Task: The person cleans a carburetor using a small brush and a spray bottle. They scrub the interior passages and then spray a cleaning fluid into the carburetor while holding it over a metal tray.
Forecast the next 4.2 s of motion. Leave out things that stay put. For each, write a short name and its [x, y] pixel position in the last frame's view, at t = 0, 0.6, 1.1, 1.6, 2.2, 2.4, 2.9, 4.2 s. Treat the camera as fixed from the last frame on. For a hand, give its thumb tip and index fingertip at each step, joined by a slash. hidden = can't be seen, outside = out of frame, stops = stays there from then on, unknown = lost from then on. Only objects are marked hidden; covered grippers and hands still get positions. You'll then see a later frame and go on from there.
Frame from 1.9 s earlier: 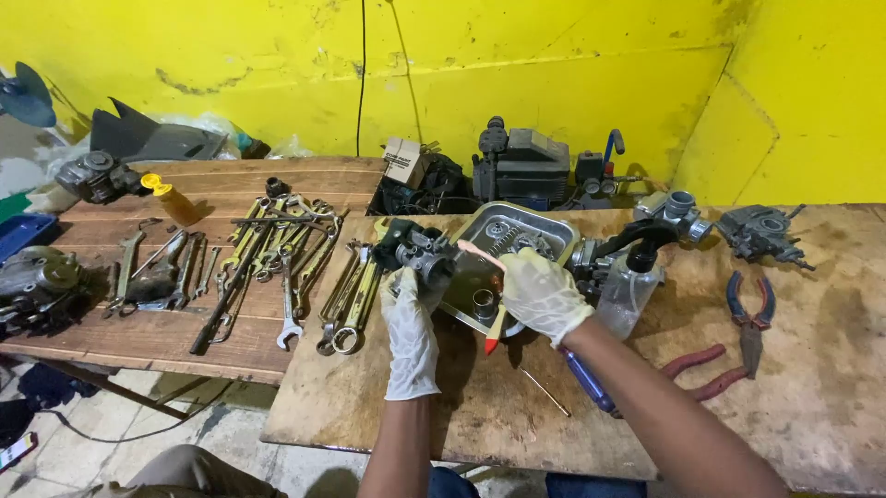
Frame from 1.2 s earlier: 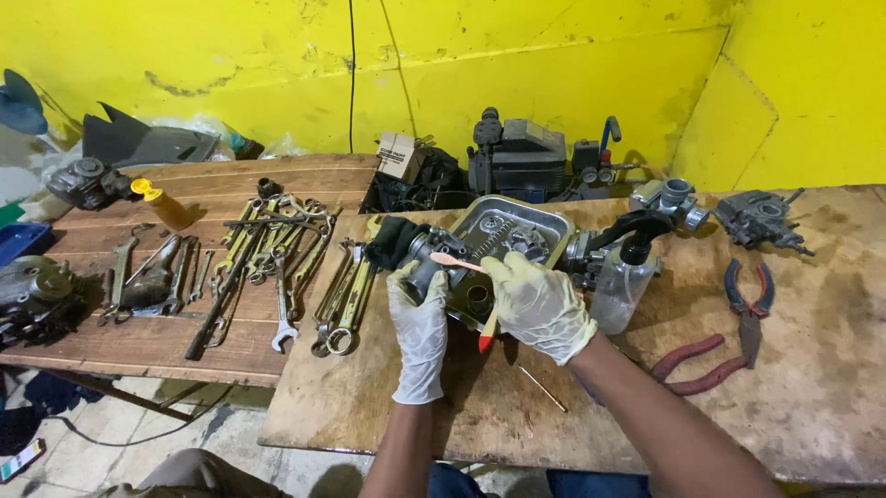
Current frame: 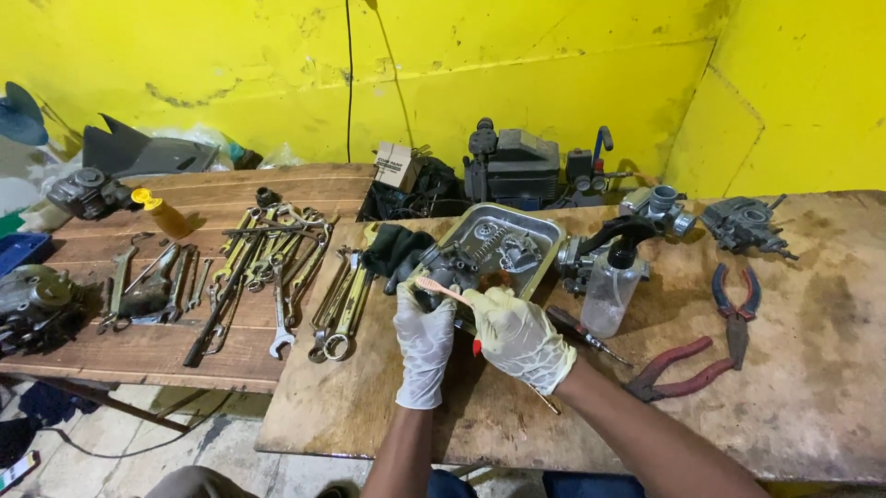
grey metal carburetor body: [442, 275] [442, 276] [439, 275] [433, 275] [417, 266] [421, 268] [425, 271] [416, 287]
pink toothbrush: [453, 295] [476, 278] [484, 268] [482, 269] [483, 272] [476, 274] [484, 269] [470, 294]
left hand: [457, 275]/[429, 265] [460, 280]/[430, 267] [454, 281]/[423, 270] [452, 276]/[420, 267] [430, 272]/[399, 271] [431, 273]/[408, 271] [412, 272]/[415, 267] [391, 285]/[407, 301]
right hand: [477, 307]/[463, 297] [506, 285]/[499, 279] [506, 282]/[499, 276] [505, 287]/[500, 282] [503, 289]/[490, 276] [498, 288]/[484, 274] [497, 280]/[490, 275] [498, 296]/[484, 289]

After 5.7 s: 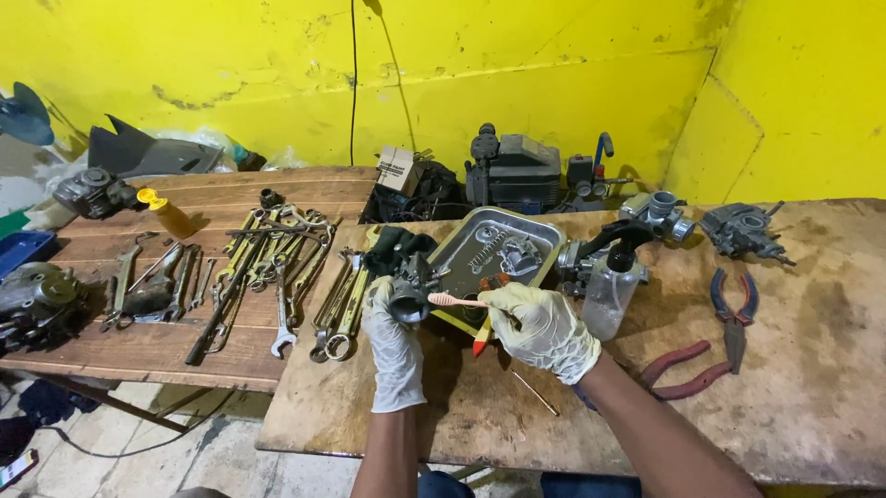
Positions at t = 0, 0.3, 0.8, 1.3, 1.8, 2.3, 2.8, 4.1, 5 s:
grey metal carburetor body: [411, 289] [406, 288] [415, 288] [432, 293] [445, 290] [454, 283] [459, 247] [465, 262] [464, 259]
pink toothbrush: [467, 303] [475, 277] [468, 292] [514, 297] stops
clear spray bottle with black trigger head: [611, 286] [611, 286] [611, 286] [604, 290] [600, 300] [600, 298] [598, 289] [564, 278] [567, 270]
left hand: [385, 276]/[400, 292] [371, 282]/[387, 293] [377, 283]/[383, 288] [399, 278]/[405, 279] [417, 275]/[413, 267] [437, 262]/[422, 250] [424, 233]/[424, 237] [434, 242]/[439, 240] [441, 246]/[439, 238]
right hand: [491, 308]/[478, 302] [503, 293]/[487, 274] [476, 299]/[478, 289] [572, 267]/[584, 246] [549, 277]/[552, 254] [546, 285]/[541, 256] [539, 257]/[540, 253] [512, 293]/[533, 289] [525, 287]/[521, 248]

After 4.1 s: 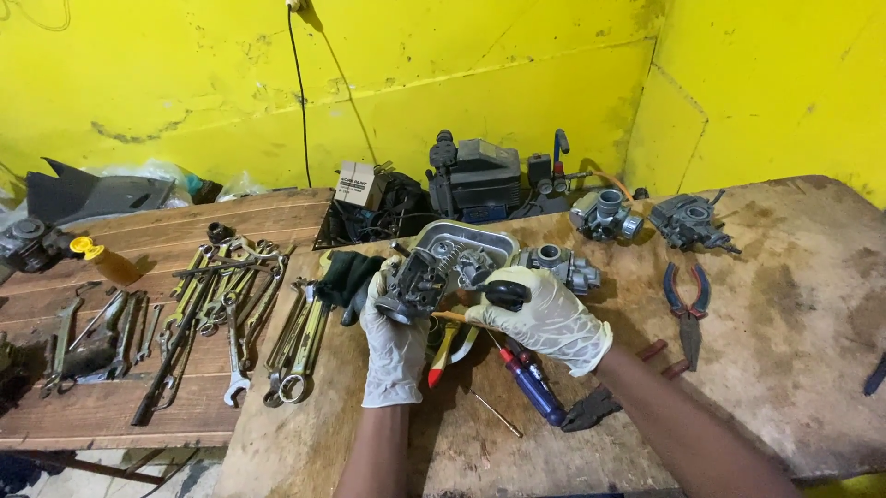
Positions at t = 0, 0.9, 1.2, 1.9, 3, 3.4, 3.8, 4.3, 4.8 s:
grey metal carburetor body: [414, 286] [415, 282] [415, 253] [448, 239] [434, 255] [431, 256] [437, 260] stops
clear spray bottle with black trigger head: [511, 296] [511, 289] [520, 286] [543, 287] [531, 291] [536, 283] [527, 289] [525, 293] [515, 300]
left hand: [379, 270]/[385, 267] [388, 272]/[387, 263] [386, 234]/[388, 211] [432, 218]/[428, 190] [406, 232]/[406, 208] [403, 234]/[404, 210] [416, 236]/[417, 214] [422, 241]/[422, 215] [421, 240]/[424, 216]
right hand: [462, 316]/[482, 310] [472, 310]/[465, 270] [479, 300]/[482, 266] [504, 281]/[501, 279] [499, 285]/[504, 280] [509, 281]/[506, 275] [498, 284]/[499, 271] [500, 292]/[493, 284] [492, 298]/[485, 290]

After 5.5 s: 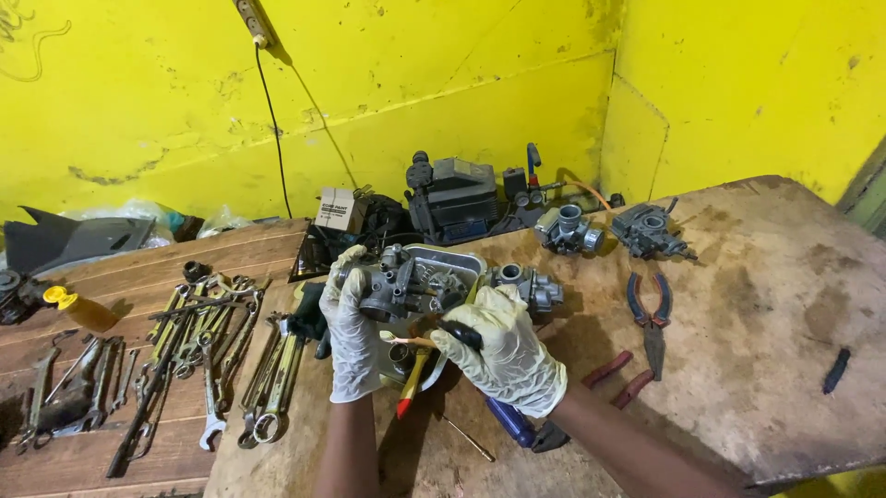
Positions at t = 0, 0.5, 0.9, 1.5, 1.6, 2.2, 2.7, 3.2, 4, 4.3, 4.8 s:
grey metal carburetor body: [392, 285] [392, 285] [405, 289] [397, 294] [395, 293] [392, 297] [384, 296] [387, 293] [402, 262] stops
clear spray bottle with black trigger head: [464, 335] [475, 324] [482, 316] [480, 313] [483, 315] [480, 317] [461, 343] [453, 346] [463, 322] [469, 315] [467, 310]
left hand: [365, 269]/[365, 247] [359, 264]/[363, 255] [374, 269]/[376, 255] [372, 267]/[383, 264] [370, 271]/[381, 271] [371, 273]/[381, 288] [359, 271]/[369, 278] [352, 271]/[363, 271] [378, 264]/[379, 266] [382, 260]/[378, 265] [383, 258]/[376, 262]
right hand: [441, 334]/[443, 322] [451, 324]/[454, 317] [457, 317]/[458, 305] [458, 316]/[460, 302] [456, 312]/[466, 291] [455, 316]/[461, 306] [435, 346]/[464, 325] [424, 348]/[440, 344] [437, 318]/[446, 308] [451, 315]/[460, 303] [431, 312]/[455, 291]

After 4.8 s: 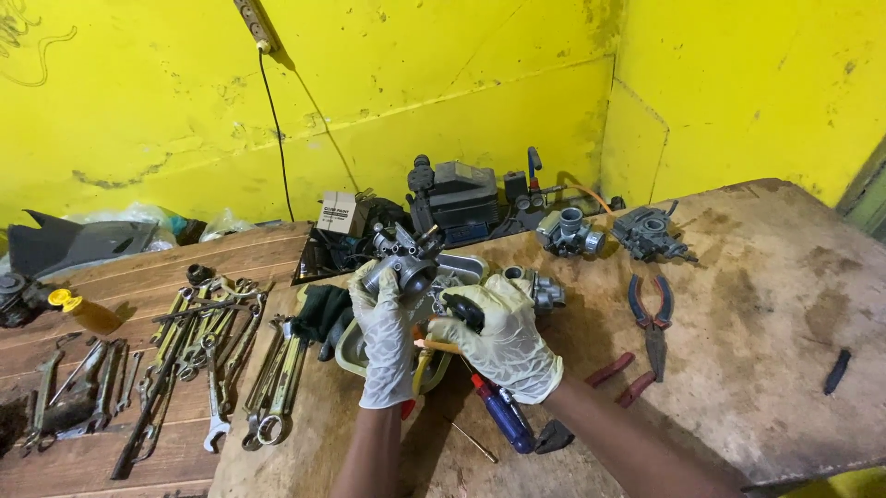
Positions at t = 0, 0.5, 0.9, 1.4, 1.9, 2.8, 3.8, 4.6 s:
clear spray bottle with black trigger head: [468, 311] [477, 301] [476, 305] [478, 306] [483, 303] [492, 297] [492, 301] [495, 305]
left hand: [384, 260]/[377, 264] [385, 261]/[374, 265] [383, 260]/[374, 265] [404, 263]/[381, 263] [420, 274]/[392, 269] [416, 277]/[395, 275] [424, 282]/[413, 285] [411, 279]/[404, 283]
right hand: [432, 313]/[456, 292] [453, 305]/[460, 290] [451, 307]/[470, 303] [443, 312]/[462, 292] [440, 314]/[472, 301] [447, 304]/[466, 296] [440, 313]/[459, 299] [445, 310]/[469, 309]

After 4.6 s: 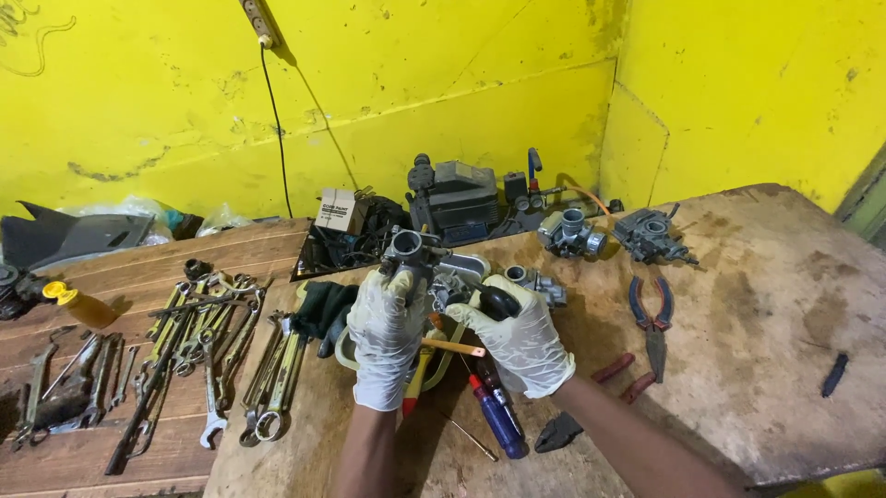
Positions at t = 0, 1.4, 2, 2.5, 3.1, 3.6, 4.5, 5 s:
grey metal carburetor body: [411, 257] [409, 260] [424, 263] [429, 263] [431, 264] [417, 263] [394, 260] [384, 261]
clear spray bottle with black trigger head: [498, 304] [485, 306] [486, 306] [488, 307] [487, 310] [491, 307] [481, 315] [468, 316]
left hand: [414, 277]/[407, 281] [417, 284]/[397, 280] [426, 282]/[421, 284] [434, 274]/[433, 274] [433, 285]/[433, 279] [419, 286]/[411, 277] [402, 270]/[367, 269] [365, 263]/[383, 276]
right hand: [448, 308]/[472, 308] [431, 316]/[450, 303] [431, 314]/[452, 305] [433, 311]/[454, 307] [436, 313]/[454, 310] [438, 308]/[454, 301] [437, 321]/[450, 310] [424, 323]/[435, 304]

